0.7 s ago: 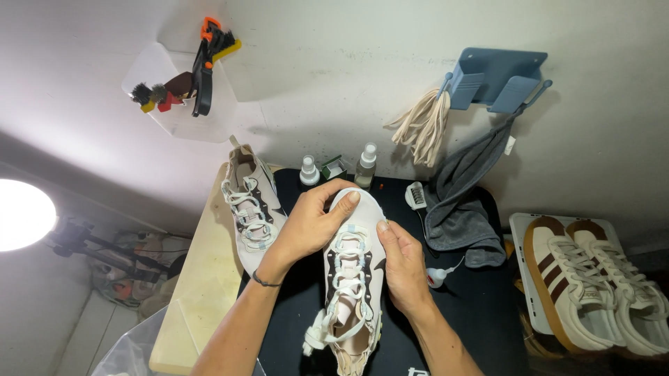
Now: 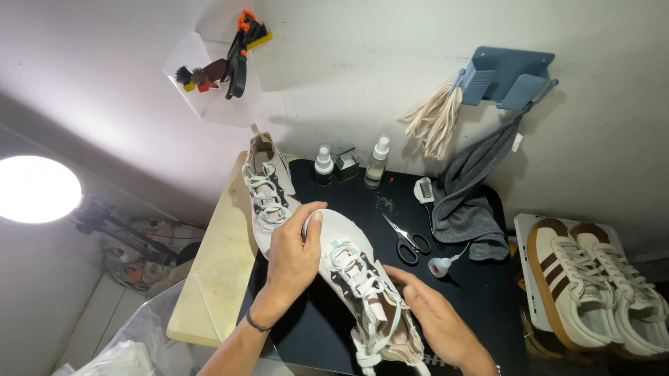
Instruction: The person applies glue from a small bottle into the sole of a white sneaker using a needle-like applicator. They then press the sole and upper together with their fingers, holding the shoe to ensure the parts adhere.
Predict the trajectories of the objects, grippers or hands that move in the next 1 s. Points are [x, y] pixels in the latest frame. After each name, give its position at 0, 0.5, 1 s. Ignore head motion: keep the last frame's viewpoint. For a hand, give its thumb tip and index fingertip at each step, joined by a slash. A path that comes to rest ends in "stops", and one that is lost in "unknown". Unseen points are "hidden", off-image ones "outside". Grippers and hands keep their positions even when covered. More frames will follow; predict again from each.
white lace-up sneaker with dark trim: [361, 289] [340, 288] [329, 284]
left hand: [316, 215]/[326, 207] [265, 271]/[267, 273] [283, 320]/[274, 320]
right hand: [405, 282]/[384, 266] [401, 276]/[382, 266] [364, 219]/[350, 219]

